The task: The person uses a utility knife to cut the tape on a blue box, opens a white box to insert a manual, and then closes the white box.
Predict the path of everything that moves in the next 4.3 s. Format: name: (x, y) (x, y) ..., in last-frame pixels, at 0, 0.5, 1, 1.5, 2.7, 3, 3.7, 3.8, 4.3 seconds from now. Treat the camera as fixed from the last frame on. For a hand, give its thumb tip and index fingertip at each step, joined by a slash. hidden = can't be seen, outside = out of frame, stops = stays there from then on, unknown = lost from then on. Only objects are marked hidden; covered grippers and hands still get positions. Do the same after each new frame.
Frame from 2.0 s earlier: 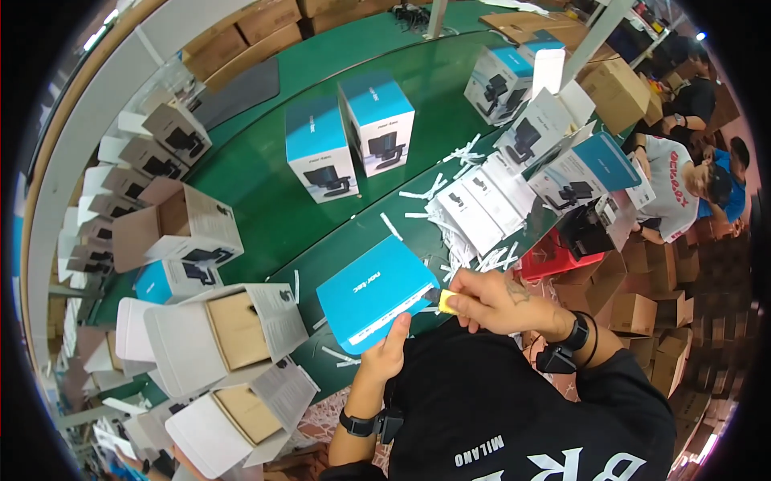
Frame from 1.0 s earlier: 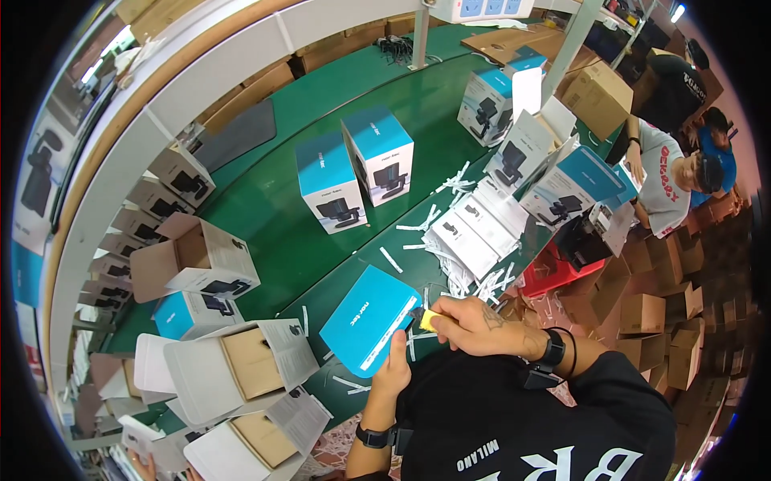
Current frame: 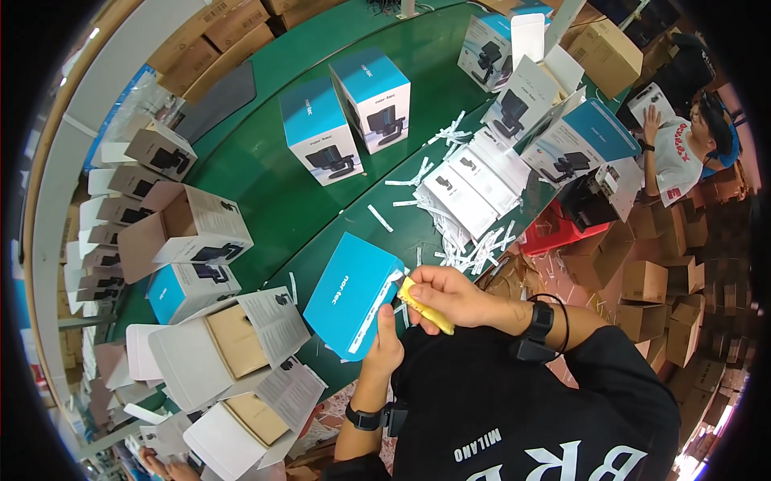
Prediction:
yellow utility knife: (419, 302) (448, 270) (474, 241) (418, 269) (433, 299) (422, 296) (475, 207) (478, 206) (474, 201)
blue and white product box: (353, 295) (353, 291) (349, 290) (345, 287) (347, 290) (339, 283) (309, 152) (294, 126) (308, 122)
blue and white product box: (193, 230) (193, 230) (193, 230) (193, 230) (193, 230) (193, 230) (193, 230) (193, 230) (221, 180)
left hand: (383, 307)/(387, 289) (387, 303)/(390, 288) (389, 303)/(386, 287) (381, 348)/(363, 331) (404, 308)/(383, 272) (396, 310)/(370, 264) (322, 192)/(266, 170) (311, 151)/(257, 151) (215, 163)/(200, 181)
right hand: (408, 293)/(406, 301) (406, 293)/(428, 292) (459, 283)/(446, 247) (401, 295)/(385, 268) (419, 300)/(405, 289) (407, 300)/(399, 284) (471, 214)/(467, 196) (477, 214)/(471, 198) (469, 216)/(473, 194)

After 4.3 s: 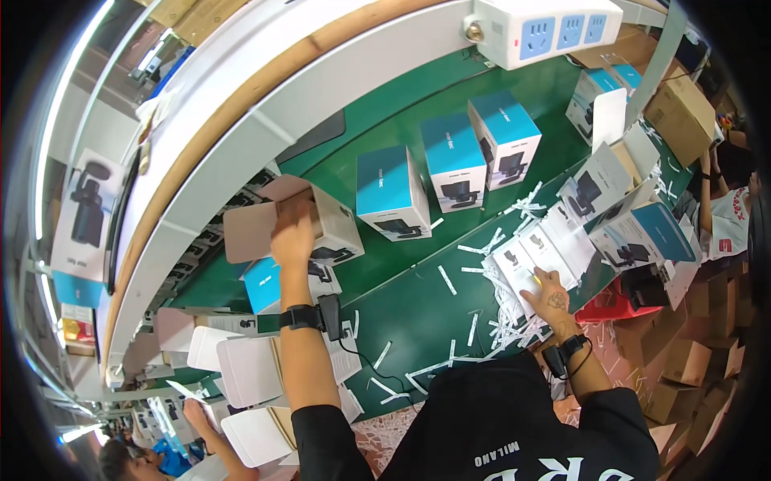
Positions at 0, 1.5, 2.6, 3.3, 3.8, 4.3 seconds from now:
yellow utility knife: (537, 280) (377, 393) (426, 359) (435, 347) (458, 374) (377, 376)
blue and white product box: (316, 226) (371, 350) (367, 358) stops
white folded manual: (523, 267) (391, 406) hidden hidden hidden hidden
left hand: (311, 208)/(295, 217) (393, 412)/(370, 388) (425, 391)/(380, 358) unknown
right hand: (529, 295)/(538, 273) (399, 385)/(397, 377) (416, 369)/(417, 341) (432, 355)/(437, 352) (452, 394)/(476, 378) (386, 375)/(387, 365)

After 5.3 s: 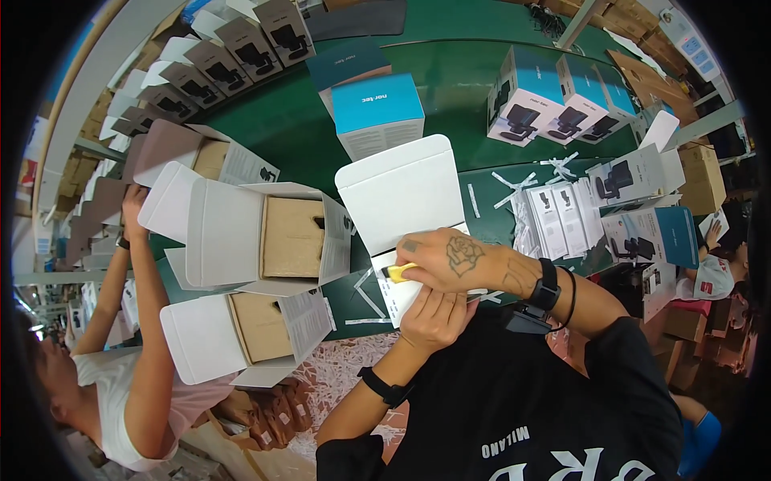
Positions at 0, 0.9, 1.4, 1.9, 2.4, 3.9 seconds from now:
yellow utility knife: (400, 273) (475, 172) (488, 285) (492, 296) (485, 289) (495, 280)
blue and white product box: (416, 240) (405, 247) (412, 277) (426, 274) (427, 273) (430, 263)
left hand: (469, 297)/(460, 285) (456, 299)/(447, 286) (430, 309)/(432, 284) (442, 302)/(447, 281) (449, 299)/(455, 273) (449, 315)/(447, 287)
right hand: (405, 279)/(405, 266) (460, 185)/(456, 162) (502, 285)/(499, 278) (502, 300)/(499, 294) (490, 295)/(486, 283) (468, 296)/(468, 260)

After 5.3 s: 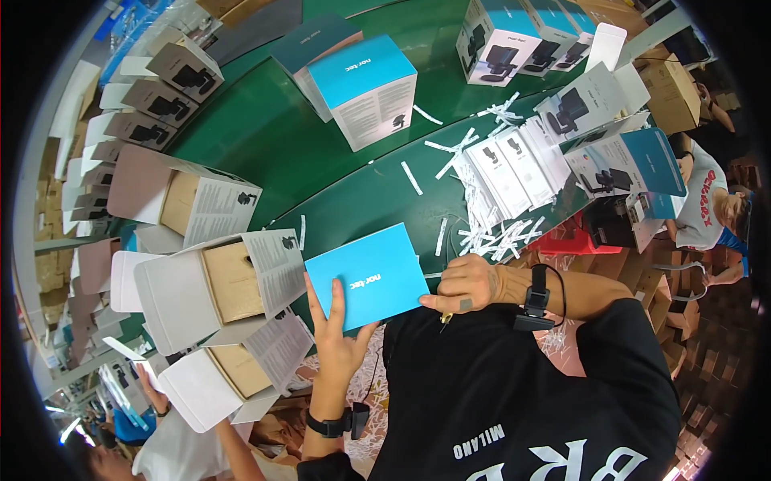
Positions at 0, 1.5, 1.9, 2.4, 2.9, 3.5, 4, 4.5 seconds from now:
yellow utility knife: (446, 317) (469, 217) (508, 214) (521, 179) (514, 183) (521, 239) (394, 305) (455, 224)
blue and white product box: (366, 277) (355, 233) (289, 64) (339, 60) stops
blue and white product box: (189, 200) (189, 200) (189, 200) (214, 158) (257, 171) (379, 241) (394, 221) (391, 232)
white folded manual: hidden hidden hidden (500, 173) (501, 173) (436, 196) (350, 285) hidden
left hand: (378, 323)/(340, 278) (360, 304)/(338, 231) (315, 99)/(262, 94) (226, 135)/(190, 137) (291, 162)/(287, 166) (473, 309)/(477, 292) (339, 314)/(329, 304) (451, 278)/(410, 215)
right hand: (433, 298)/(423, 300) (456, 233)/(452, 210) (508, 220)/(502, 206) (520, 188)/(520, 176) (517, 193)/(520, 181) (488, 226)/(507, 218) (395, 308)/(399, 292) (442, 236)/(452, 212)

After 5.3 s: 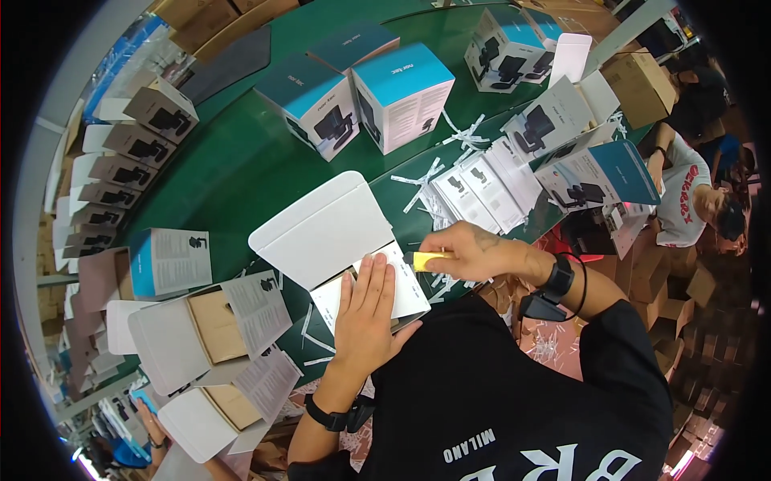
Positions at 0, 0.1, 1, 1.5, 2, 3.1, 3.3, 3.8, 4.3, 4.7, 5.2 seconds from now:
yellow utility knife: (425, 260) (421, 260) (348, 303) (348, 304) (328, 317) (457, 318) (452, 326) (444, 325) (441, 311) (441, 304) (442, 294)
blue and white product box: (359, 274) (360, 274) (355, 273) (356, 272) (354, 270) (372, 295) (375, 300) (376, 298) stops
left hand: (416, 323)/(388, 266) (417, 323)/(386, 264) (414, 324)/(406, 312) (412, 322)/(406, 313) (407, 325)/(405, 317) (380, 331)/(382, 309) (389, 333)/(394, 315) (394, 325)/(401, 311) (401, 321)/(407, 303) (397, 324)/(400, 309) (400, 332)/(405, 324)
right hand: (429, 267)/(428, 261) (421, 269)/(422, 259) (354, 307)/(356, 294) (352, 309)/(359, 296) (330, 325)/(326, 308) (458, 325)/(461, 322) (456, 332)/(459, 333) (442, 328)/(441, 340) (432, 313)/(449, 307) (491, 319)/(497, 321) (417, 326)/(412, 282)

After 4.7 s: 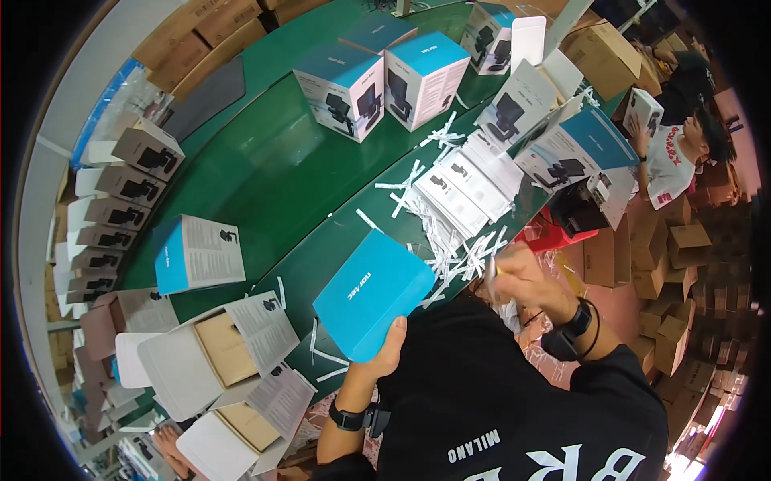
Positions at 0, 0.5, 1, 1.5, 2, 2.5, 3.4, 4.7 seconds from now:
yellow utility knife: (438, 289) (438, 280) (433, 293) (434, 295) (440, 310) (431, 303) (466, 284) (489, 202)
blue and white product box: (373, 293) (369, 292) (368, 287) (364, 284) (366, 280) (370, 272) (309, 116) (303, 128)
blue and white product box: (222, 350) (222, 350) (222, 350) (222, 350) (222, 350) (222, 350) (222, 350) (283, 311)
left hand: (399, 320)/(401, 305) (403, 325)/(407, 317) (372, 337)/(336, 327) (365, 334)/(340, 308) (379, 335)/(368, 292) (382, 309)/(384, 252) (324, 142)/(280, 116) (340, 347)/(337, 344)
right hand: (488, 295)/(496, 299) (419, 316)/(406, 272) (418, 310)/(411, 283) (417, 311)/(408, 286) (432, 299)/(414, 301) (416, 304)/(416, 297) (462, 299)/(444, 290) (473, 205)/(479, 207)

